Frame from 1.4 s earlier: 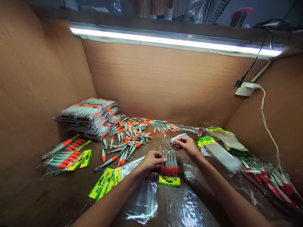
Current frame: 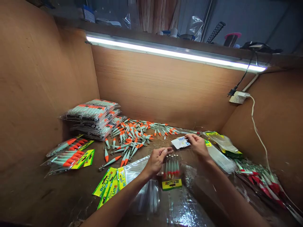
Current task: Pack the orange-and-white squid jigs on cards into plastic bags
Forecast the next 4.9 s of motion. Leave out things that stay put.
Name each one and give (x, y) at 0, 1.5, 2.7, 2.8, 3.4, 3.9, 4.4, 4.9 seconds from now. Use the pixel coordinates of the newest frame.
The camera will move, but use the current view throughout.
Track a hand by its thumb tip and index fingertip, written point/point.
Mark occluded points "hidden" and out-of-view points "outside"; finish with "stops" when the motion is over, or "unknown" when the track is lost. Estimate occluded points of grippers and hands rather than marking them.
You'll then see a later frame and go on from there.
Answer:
filled bag of squid jigs with yellow header: (171, 172) (175, 192) (175, 196) (175, 195) (202, 179) (231, 167) (235, 167) (235, 167)
left hand: (168, 149)/(172, 150) (173, 167)/(175, 168) (175, 178)/(176, 164) (176, 180)/(176, 169) (177, 170)/(176, 152) (140, 190)/(145, 174) (148, 175)/(151, 162) (153, 171)/(152, 165)
right hand: (190, 135)/(186, 137) (182, 169)/(179, 169) (198, 187)/(189, 183) (196, 180)/(189, 177) (206, 165)/(202, 164) (221, 156)/(220, 152) (160, 147)/(159, 144) unknown

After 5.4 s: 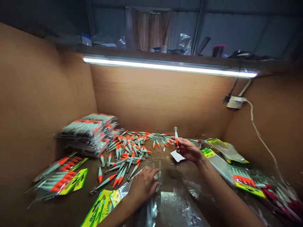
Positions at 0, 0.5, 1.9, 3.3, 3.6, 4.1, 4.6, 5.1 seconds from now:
folded white card with blue lettering: (178, 155) (186, 151) (158, 169) (163, 178) (166, 180) (163, 169) (159, 171) (161, 167)
orange-and-white squid jig: (177, 137) (197, 130) hidden (165, 187) (168, 188) (165, 176) (167, 177) (164, 173)
orange-and-white squid jig: hidden hidden hidden (157, 144) (173, 154) (173, 160) (166, 171) (163, 170)
orange-and-white squid jig: hidden hidden hidden hidden (169, 162) (172, 160) (175, 158) (177, 156)
left hand: (157, 182)/(159, 170) (176, 155)/(178, 150) (155, 182)/(155, 158) (154, 193)/(158, 167) (154, 192)/(160, 168) (152, 183)/(155, 161) (153, 182)/(157, 161) (151, 180)/(154, 159)
right hand: (177, 141)/(171, 139) (199, 134)/(190, 131) (166, 172)/(166, 172) (154, 145)/(155, 145) (174, 159)/(171, 158) (179, 162)/(177, 161) (169, 169)/(166, 168) (179, 159)/(181, 162)

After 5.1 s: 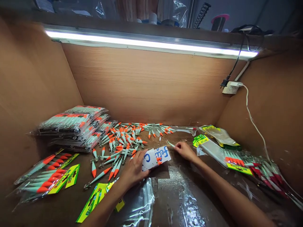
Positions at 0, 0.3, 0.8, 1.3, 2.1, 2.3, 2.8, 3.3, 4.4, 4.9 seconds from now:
folded white card with blue lettering: (156, 158) (156, 158) (156, 163) (160, 162) (160, 163) (159, 163) (162, 164) (158, 167) (152, 150) (158, 160)
orange-and-white squid jig: (159, 163) (159, 163) (164, 169) (162, 167) (163, 169) (162, 169) (165, 171) (167, 174) (155, 156) (162, 167)
orange-and-white squid jig: (158, 160) (158, 160) (163, 165) (162, 163) (163, 166) (162, 166) (165, 167) (167, 170) (154, 153) (162, 163)
orange-and-white squid jig: (172, 145) (172, 139) (163, 160) (161, 160) (162, 162) (161, 162) (164, 163) (166, 166) (153, 150) (161, 159)
orange-and-white squid jig: hidden hidden hidden (171, 130) (176, 130) (179, 140) (179, 149) (166, 161) (152, 147) (160, 155)
orange-and-white squid jig: hidden hidden hidden hidden hidden (151, 151) (151, 151) (151, 151) (168, 137) (161, 151)
left hand: (146, 170)/(148, 150) (147, 171)/(149, 151) (151, 174)/(153, 153) (150, 175)/(151, 153) (149, 176)/(152, 154) (148, 176)/(152, 155) (151, 176)/(155, 155) (152, 178)/(157, 156) (142, 162)/(143, 144) (147, 170)/(152, 150)
right hand: (173, 148)/(175, 150) (176, 144)/(173, 145) (163, 160)/(164, 159) (173, 129)/(173, 129) (176, 130)/(173, 121) (180, 140)/(177, 135) (185, 151)/(184, 147) (165, 161)/(167, 160) (177, 140)/(176, 138) (168, 151)/(166, 150)

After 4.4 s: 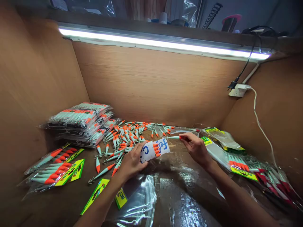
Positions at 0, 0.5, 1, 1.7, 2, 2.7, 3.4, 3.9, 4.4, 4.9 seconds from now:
folded white card with blue lettering: (155, 149) (161, 159) (164, 167) (165, 169) (165, 170) (174, 164) (175, 170) (175, 164) (175, 163) (176, 172)
orange-and-white squid jig: (158, 155) (164, 166) (170, 174) (171, 176) (172, 177) hidden hidden hidden hidden hidden
orange-and-white squid jig: (157, 152) (165, 162) (170, 170) (171, 172) (171, 173) hidden hidden hidden hidden hidden
orange-and-white squid jig: (156, 149) (164, 159) (169, 166) (170, 170) (171, 170) hidden hidden hidden hidden hidden
orange-and-white squid jig: (155, 146) (163, 155) (169, 163) (170, 167) (170, 168) hidden hidden hidden hidden hidden
orange-and-white squid jig: (175, 137) (166, 151) (170, 159) (170, 163) (171, 165) hidden hidden hidden hidden hidden
clear plastic bag with yellow header: hidden hidden hidden hidden hidden (127, 187) (137, 174) (158, 186) (143, 175) (144, 188)
left hand: (145, 160)/(147, 142) (150, 169)/(155, 149) (154, 177)/(160, 156) (159, 181)/(161, 160) (160, 181)/(162, 160) (168, 181)/(163, 153) (149, 172)/(148, 171) (172, 172)/(166, 166) (152, 157)/(151, 164) (155, 163)/(153, 169)
right hand: (182, 141)/(180, 138) (171, 151)/(169, 150) (168, 158)/(167, 157) (169, 161)/(168, 161) (168, 162)/(167, 162) (171, 172)/(165, 165) (182, 165)/(181, 159) (180, 171)/(174, 171) (182, 175)/(179, 154) (192, 178)/(179, 159)

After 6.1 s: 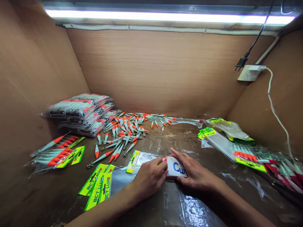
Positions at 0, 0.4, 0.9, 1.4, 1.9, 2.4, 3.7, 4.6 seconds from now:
folded white card with blue lettering: (174, 168) (175, 167) (175, 167) (169, 165) (176, 163) (169, 129) (148, 127) (155, 139)
clear plastic bag with yellow header: (144, 163) (141, 170) (147, 166) (146, 163) (150, 159) (166, 153) (146, 141) (152, 155)
left hand: (165, 171)/(165, 171) (172, 179)/(173, 174) (173, 195)/(182, 175) (164, 176)/(164, 154) (176, 181)/(175, 153) (183, 149)/(173, 133) (161, 133)/(153, 120) (165, 153)/(150, 121)
right hand: (182, 178)/(173, 150) (181, 179)/(169, 159) (179, 179)/(172, 159) (178, 178)/(174, 152) (182, 172)/(179, 143) (197, 154)/(213, 131) (185, 157)/(183, 139) (155, 152)/(152, 123)

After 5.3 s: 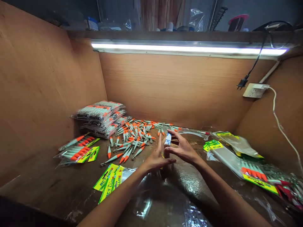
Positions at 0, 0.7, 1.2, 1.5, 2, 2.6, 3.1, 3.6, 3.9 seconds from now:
folded white card with blue lettering: (168, 142) (168, 142) (173, 136) (172, 137) (168, 140) (167, 139) (168, 137) (171, 136) (181, 132)
clear plastic bag with yellow header: (165, 151) (162, 157) (169, 153) (169, 154) (164, 155) (162, 158) (161, 158) (162, 157) (159, 153)
left hand: (177, 162)/(163, 133) (167, 146)/(164, 153) (168, 140)/(164, 147) (167, 139)/(163, 148) (165, 140)/(162, 148) (163, 138)/(159, 147) (163, 138)/(161, 146) (163, 139)/(163, 147) (160, 136)/(162, 141)
right hand: (166, 149)/(167, 130) (167, 148)/(168, 131) (172, 148)/(173, 123) (169, 150)/(173, 123) (167, 150)/(169, 126) (163, 149)/(167, 125) (164, 147)/(168, 125) (167, 143)/(172, 123) (184, 129)/(189, 115)

